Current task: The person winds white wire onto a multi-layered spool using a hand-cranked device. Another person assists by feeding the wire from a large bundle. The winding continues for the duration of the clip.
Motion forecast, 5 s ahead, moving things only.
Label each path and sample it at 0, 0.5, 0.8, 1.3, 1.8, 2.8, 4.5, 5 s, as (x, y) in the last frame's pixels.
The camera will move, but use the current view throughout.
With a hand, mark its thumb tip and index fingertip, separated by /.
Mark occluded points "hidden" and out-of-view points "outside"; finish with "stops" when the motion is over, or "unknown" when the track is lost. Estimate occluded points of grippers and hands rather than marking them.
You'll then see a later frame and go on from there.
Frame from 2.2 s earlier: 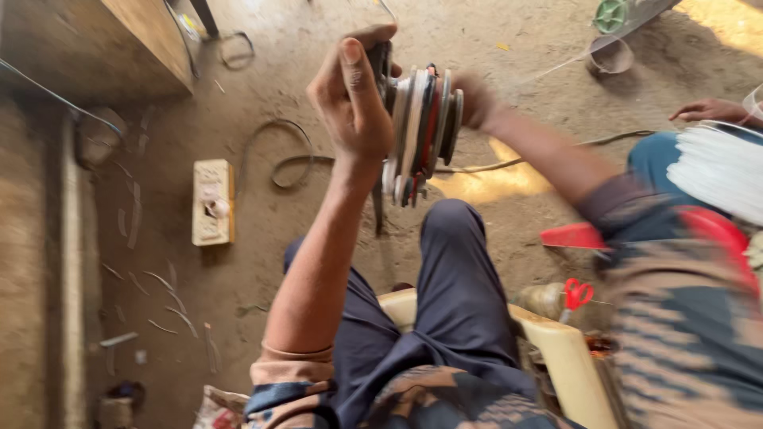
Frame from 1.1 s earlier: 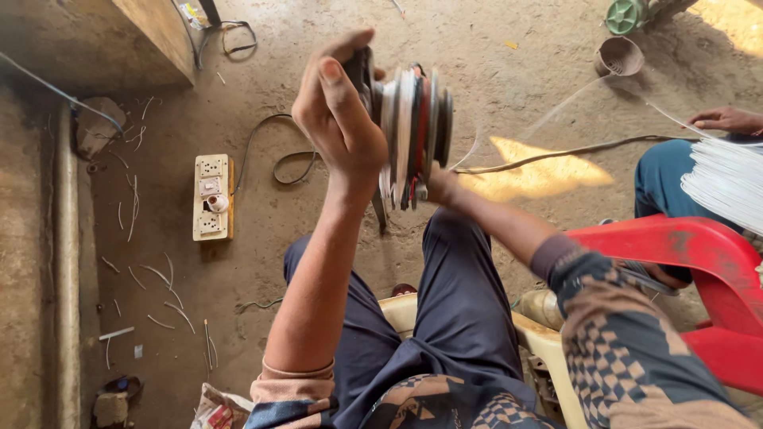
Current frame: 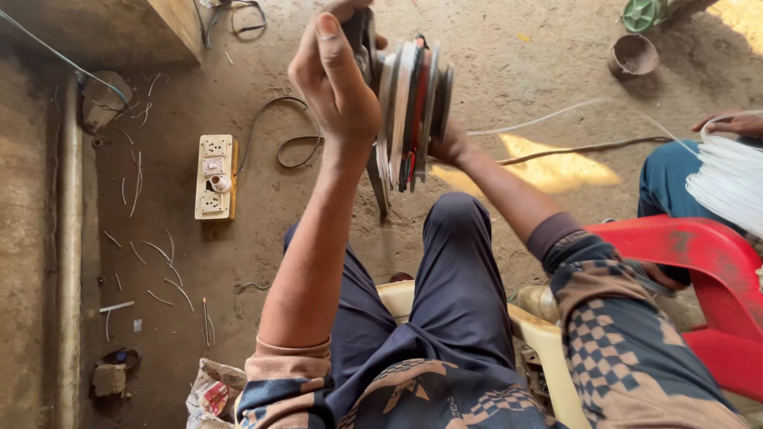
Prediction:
multi-layered winding spool on metal bar: (409, 110) (403, 97) (416, 109) (374, 101) (405, 118) (421, 122) (429, 80) (443, 109)
white wire: (525, 124) (403, 212) (434, 217) (467, 222) (465, 184) (458, 37) (478, 269) (491, 267)
small black cloth pad: hidden (413, 244) (399, 233) (385, 223) (403, 182) (476, 9) (420, 289) (419, 293)
left hand: (321, 27)/(363, 7) outside/(353, 20) (333, 35)/(373, 6) (266, 29)/(314, 45) (319, 36)/(368, 2) (343, 37)/(385, 2) (390, 4)/outside unknown
right hand: (418, 117)/(415, 106) (438, 238)/(435, 237) (444, 28)/(440, 30) (396, 220)/(390, 215) unknown

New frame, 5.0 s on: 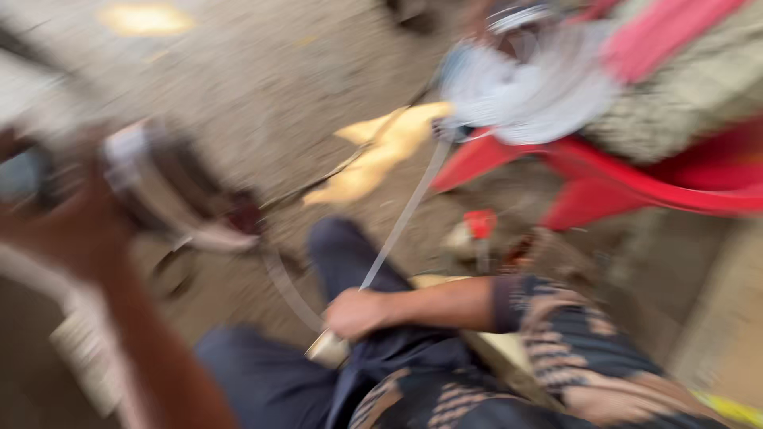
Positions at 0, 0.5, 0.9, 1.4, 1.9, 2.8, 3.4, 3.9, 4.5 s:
multi-layered winding spool on metal bar: (147, 220) (160, 262) (156, 230) (147, 200) (125, 188) (141, 186) (139, 195) (132, 192) (133, 171)
white wire: (376, 265) (322, 301) (329, 295) (319, 290) (330, 282) (304, 288) (264, 295) stops
small black cloth pad: (317, 346) (317, 351) (314, 344) (314, 344) (307, 344) (293, 330) hidden hidden (472, 70)
right hand: (341, 343)/(339, 341) (330, 348)/(330, 343) (322, 349)/(324, 343) (317, 346)/(323, 339) (311, 347)/(318, 341) (292, 339)/(297, 330) (320, 207)/(316, 205) (510, 8)/(514, 11) (476, 73)/(471, 78)

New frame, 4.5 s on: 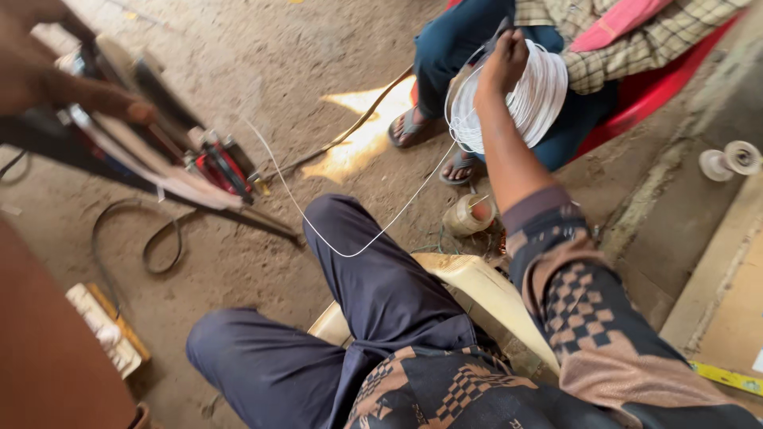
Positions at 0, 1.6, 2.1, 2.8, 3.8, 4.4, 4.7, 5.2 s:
multi-layered winding spool on metal bar: (155, 129) hidden (150, 149) (154, 135) (189, 157) (187, 172) (200, 177) (194, 159)
white wire: (351, 255) (351, 255) (351, 255) (415, 170) outside outside (393, 32) (405, 68)
small black cloth pad: (503, 32) (469, 191) (451, 186) (424, 130) outside hidden hidden hidden
right hand: (508, 36)/(501, 42) (470, 185)/(467, 183) (449, 173)/(443, 179) (442, 99)/(425, 120) outside outside outside outside/(416, 3)

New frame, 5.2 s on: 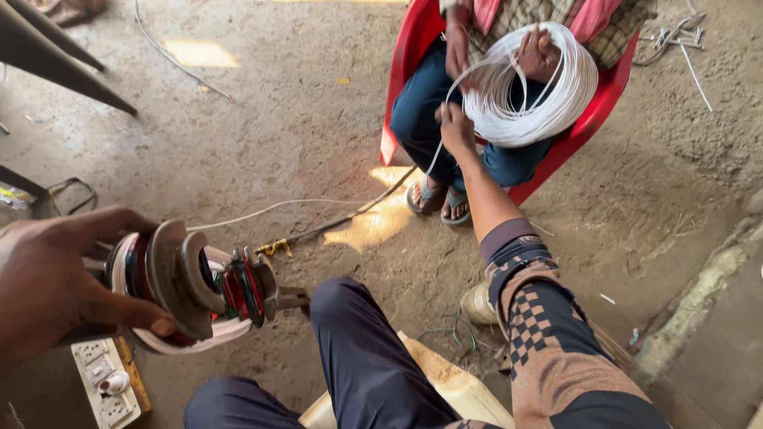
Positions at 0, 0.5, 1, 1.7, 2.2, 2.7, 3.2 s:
multi-layered winding spool on metal bar: (188, 284) (191, 282) (187, 286) (199, 266) (181, 236) (148, 238) (115, 293)
white wire: (411, 191) (405, 142) (402, 138) (360, 117) (360, 117) (360, 117) (332, 236)
small black cloth pad: hidden hidden hidden (396, 293) (358, 353) (359, 352) (304, 274)
left hand: (164, 331)/(153, 244) (160, 330)/(145, 241) (163, 330)/(145, 243) (170, 302)/(167, 221) (160, 257)/(148, 189) (121, 252)/(108, 184) (111, 282)/(81, 225)
right hand: (442, 102)/(439, 112) (502, 20)/(492, 29) (453, 9)/(446, 29) (382, 290)/(382, 300) (345, 371)/(344, 355) (350, 347)/(348, 348) (305, 277)/(301, 276)

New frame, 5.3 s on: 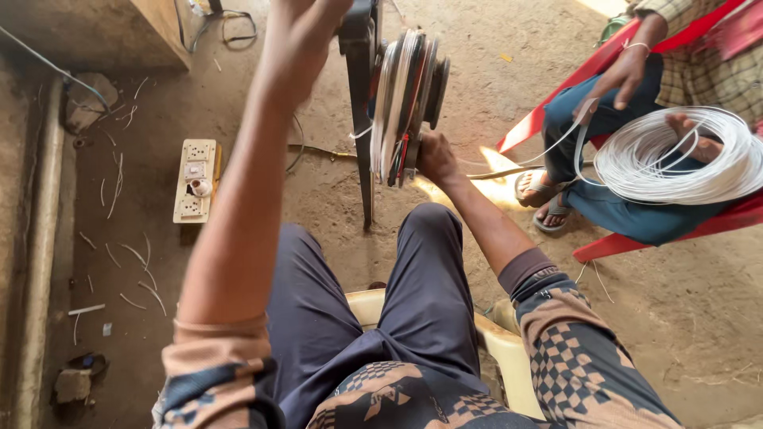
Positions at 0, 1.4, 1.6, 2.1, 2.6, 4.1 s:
multi-layered winding spool on metal bar: hidden (393, 88) (388, 87) (392, 84) (402, 90) (429, 98)
white wire: (507, 166) (504, 172) (537, 143) (409, 190) (439, 33) (540, 55)
small black cloth pad: hidden hidden hidden hidden (454, 0) (455, 41)
right hand: (411, 142)/(407, 142) (413, 102)/(410, 87) (407, 143)/(403, 142) (442, 200)/(437, 195) (464, 14)/(452, 4) (459, 49)/(457, 24)

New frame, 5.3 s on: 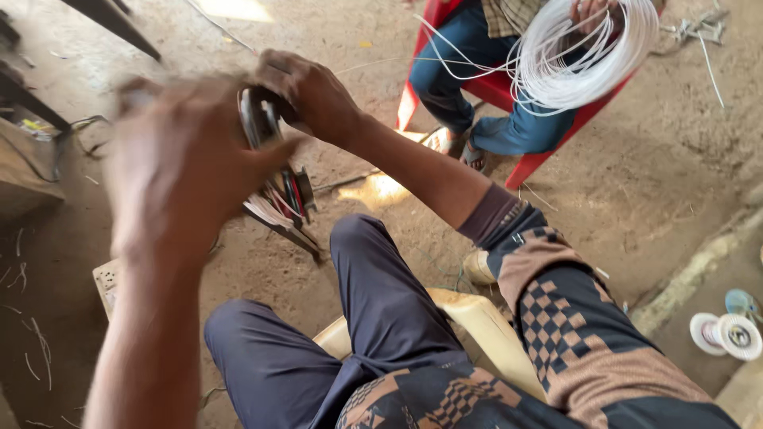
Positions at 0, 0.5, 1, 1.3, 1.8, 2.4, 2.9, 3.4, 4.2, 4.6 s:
multi-layered winding spool on metal bar: (274, 167) (293, 183) (282, 172) (272, 166) (265, 175) (268, 197) (272, 184) (273, 189) (265, 189) (277, 190)
white wire: (376, 63) (327, 91) (404, 60) (423, 80) (461, 83) (392, 129) (432, 89) (415, 100) (382, 142) (352, 186)
small black cloth pad: (272, 95) (362, 62) (457, 68) (455, 79) (453, 95) (451, 114) (481, 109) (516, 103) hidden hidden
left hand: (282, 157)/(222, 131) (314, 172)/(248, 129) (306, 181)/(240, 142) (290, 174)/(228, 114) (280, 194)/(226, 126) (283, 227)/(238, 134) (287, 216)/(244, 115) (285, 215)/(245, 117) (276, 225)/(229, 126) (289, 225)/(244, 126)
right hand: (268, 106)/(257, 82) (363, 83)/(358, 72) (446, 69)/(453, 67) (445, 108)/(437, 116) (589, 19)/(566, 11) (465, 86)/(454, 92) (496, 84)/(520, 61) (531, 74)/(516, 81) (374, 119)/(378, 131) (355, 202)/(360, 215)

